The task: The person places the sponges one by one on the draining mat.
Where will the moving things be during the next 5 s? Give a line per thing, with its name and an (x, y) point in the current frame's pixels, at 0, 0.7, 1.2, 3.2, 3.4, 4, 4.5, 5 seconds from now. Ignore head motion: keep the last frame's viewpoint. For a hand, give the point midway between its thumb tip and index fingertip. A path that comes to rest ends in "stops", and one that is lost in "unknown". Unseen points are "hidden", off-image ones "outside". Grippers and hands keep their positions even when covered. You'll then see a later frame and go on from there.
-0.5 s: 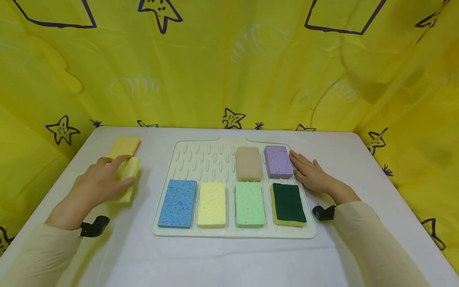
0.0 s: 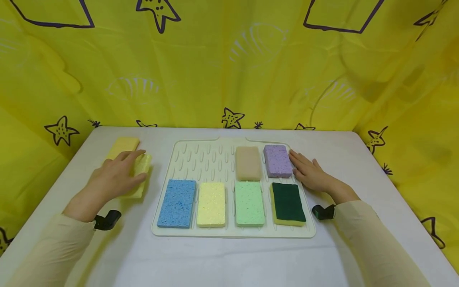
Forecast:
pale yellow textured sponge: (138, 175) (144, 167) (152, 160) (201, 157) (207, 158) (217, 159) stops
left hand: (148, 162) (160, 161) (167, 162) (211, 162) (216, 163) (227, 165) (229, 168) (226, 165)

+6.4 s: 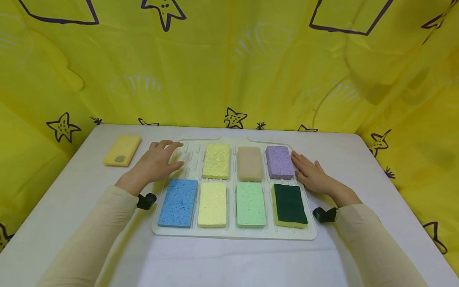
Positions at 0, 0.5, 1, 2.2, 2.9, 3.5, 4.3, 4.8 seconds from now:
yellow and orange sponge: (123, 150) (123, 150) (123, 150) (125, 149) (134, 146) (133, 143) (137, 147) (134, 147)
left hand: (185, 154) (165, 150) (147, 150) (131, 152) (140, 145) (133, 136) (133, 140) (137, 153)

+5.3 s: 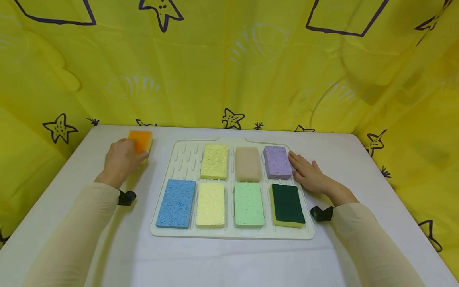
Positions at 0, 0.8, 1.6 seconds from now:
yellow and orange sponge: (138, 146) (165, 148) (185, 155)
left hand: (142, 154) (168, 150) (190, 155)

